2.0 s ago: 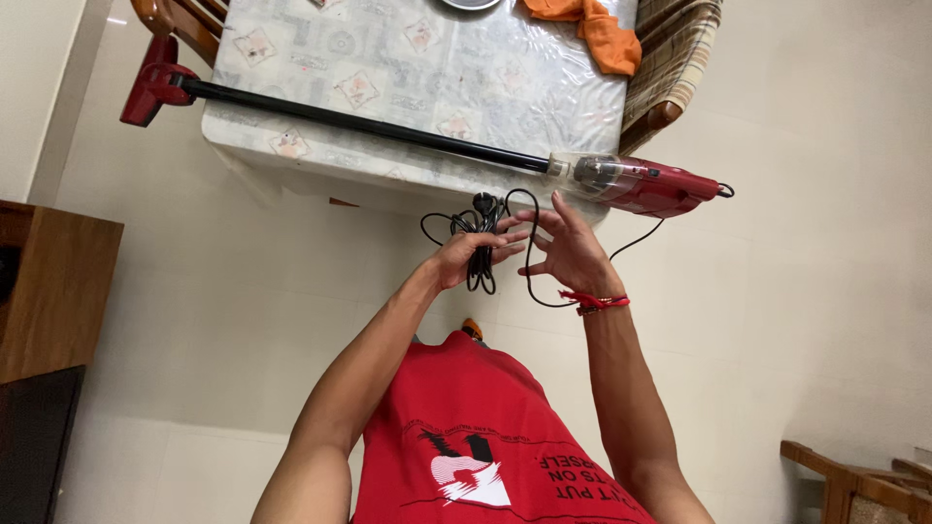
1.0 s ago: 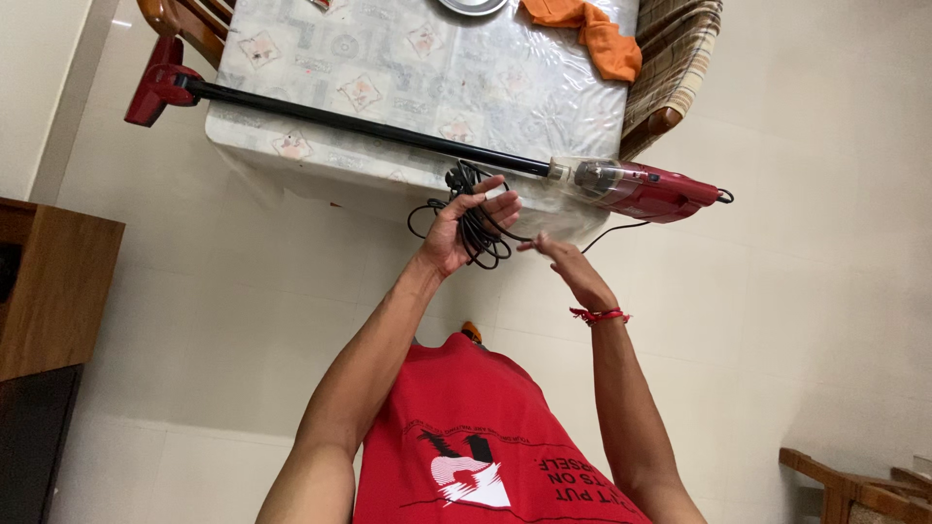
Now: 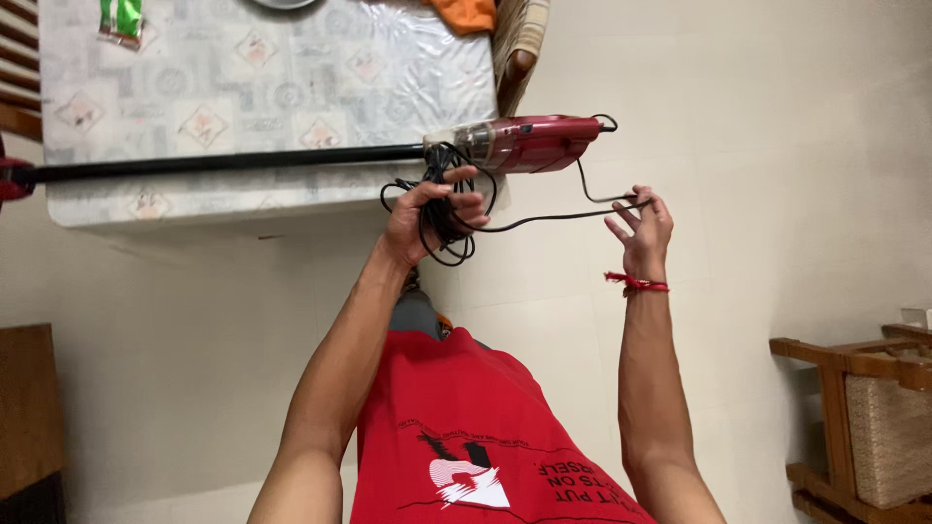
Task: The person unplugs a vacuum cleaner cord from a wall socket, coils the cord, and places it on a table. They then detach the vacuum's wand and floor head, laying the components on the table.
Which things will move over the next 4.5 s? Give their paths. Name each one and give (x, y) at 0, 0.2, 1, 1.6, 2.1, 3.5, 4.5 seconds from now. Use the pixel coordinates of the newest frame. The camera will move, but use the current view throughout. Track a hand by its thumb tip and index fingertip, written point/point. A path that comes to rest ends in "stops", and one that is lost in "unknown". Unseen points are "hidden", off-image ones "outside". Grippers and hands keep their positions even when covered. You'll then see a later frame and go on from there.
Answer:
black power cord: (443, 207) (453, 188) (456, 89) (478, 75) (498, 95) (449, 88) (446, 85)
left hand: (442, 188)/(470, 169) (458, 168)/(490, 152) (475, 65)/(497, 59) (510, 51)/(521, 40) (513, 60)/(524, 51) (436, 67)/(434, 26) (445, 109)/(433, 59)
right hand: (646, 190)/(633, 191) (648, 165)/(633, 172) (577, 48)/(575, 23) (551, 74)/(553, 14) (544, 122)/(517, 80) (457, 66)/(475, 68) (463, 156)/(461, 106)

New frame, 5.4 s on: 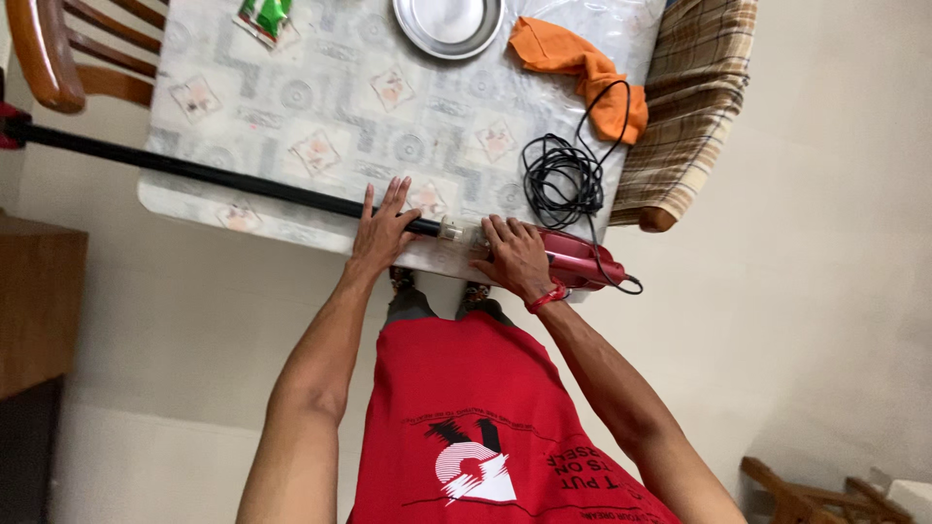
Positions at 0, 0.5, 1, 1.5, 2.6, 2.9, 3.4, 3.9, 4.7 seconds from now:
black wand tube: (338, 205) (338, 205) (334, 208) (339, 203) (313, 200) (331, 208) (347, 195) (372, 178) (389, 197)
black wand tube: (131, 156) (131, 156) (115, 153) (118, 146) (82, 157) (101, 150) (132, 149) (173, 162) (193, 173)
red vacuum floor head: (9, 125) (9, 125) outside outside outside outside outside (8, 142) outside
left hand: (414, 239)/(418, 216) (420, 249)/(418, 197) (416, 236)/(412, 211) (420, 235)/(410, 213) (376, 228)/(366, 200) (392, 238)/(382, 209) (378, 224)/(368, 189) (277, 178)/(280, 156) (236, 191)/(225, 170)
right hand: (474, 266)/(487, 219) (441, 254)/(468, 198) (430, 247)/(460, 210) (433, 246)/(463, 213) (430, 242)/(463, 206) (426, 244)/(454, 202) (427, 230)/(435, 207) (423, 195)/(447, 164) (256, 190)/(275, 171)

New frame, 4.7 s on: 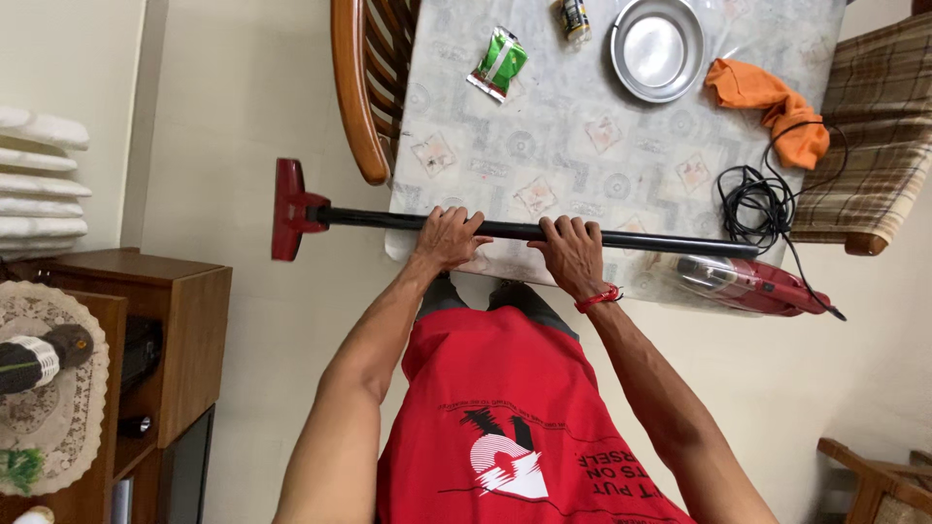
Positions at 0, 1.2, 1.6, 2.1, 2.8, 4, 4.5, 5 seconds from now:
black wand tube: (648, 242) (677, 242) (692, 238) (703, 194) (621, 196) stops
black wand tube: (434, 224) (457, 252) (470, 256) (469, 251) (485, 242) (628, 242) (718, 217) (755, 228)
red vacuum floor head: (294, 211) (309, 272) (330, 281) (345, 308) (354, 294) (487, 249) (529, 215) (576, 222)
left hand: (491, 242)/(474, 222) (552, 257)/(508, 254) (560, 264)/(520, 253) (540, 240)/(503, 235) (556, 234)/(518, 230) (599, 258)/(592, 213) (611, 230)/(615, 201) (601, 249)/(624, 204)
right hand: (529, 243)/(547, 225) (581, 259)/(605, 239) (594, 253)/(617, 248) (625, 231)/(628, 211) (604, 273)/(588, 275) (693, 257)/(710, 237) (670, 249)/(693, 199) (667, 240)/(675, 215)

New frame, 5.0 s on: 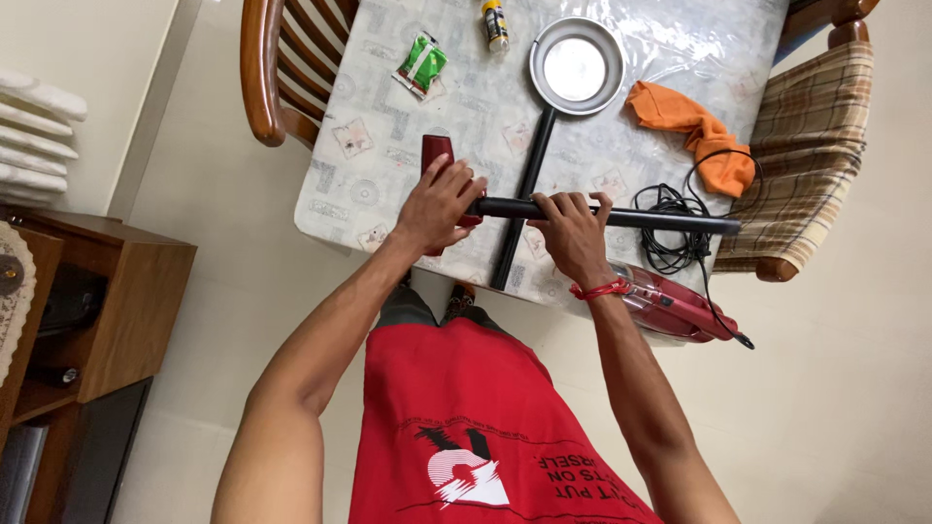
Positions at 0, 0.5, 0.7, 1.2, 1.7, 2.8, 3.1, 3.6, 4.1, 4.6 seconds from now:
black wand tube: (612, 217) (586, 209) (579, 196) (574, 202) (549, 228) (480, 150) (456, 165) stops
red vacuum floor head: (440, 195) (430, 176) (416, 169) (411, 162) (398, 179) (359, 168) (365, 175) (381, 177) (373, 169) (314, 115)
left hand: (471, 229)/(482, 179) (464, 210)/(474, 165) (453, 205)/(460, 159) (451, 196)/(457, 154) (430, 213)/(438, 183) (390, 199)/(399, 159) (390, 206)/(403, 173) (405, 220)/(417, 175) (408, 209)/(405, 157) outside
right hand: (529, 223)/(535, 198) (487, 204)/(505, 179) (474, 197)/(494, 177) (464, 191)/(500, 186) (450, 212)/(489, 213) (448, 235)/(433, 220) (445, 240)/(431, 235) (459, 237)/(436, 237) (470, 243)/(444, 218) (646, 177)/(684, 122)

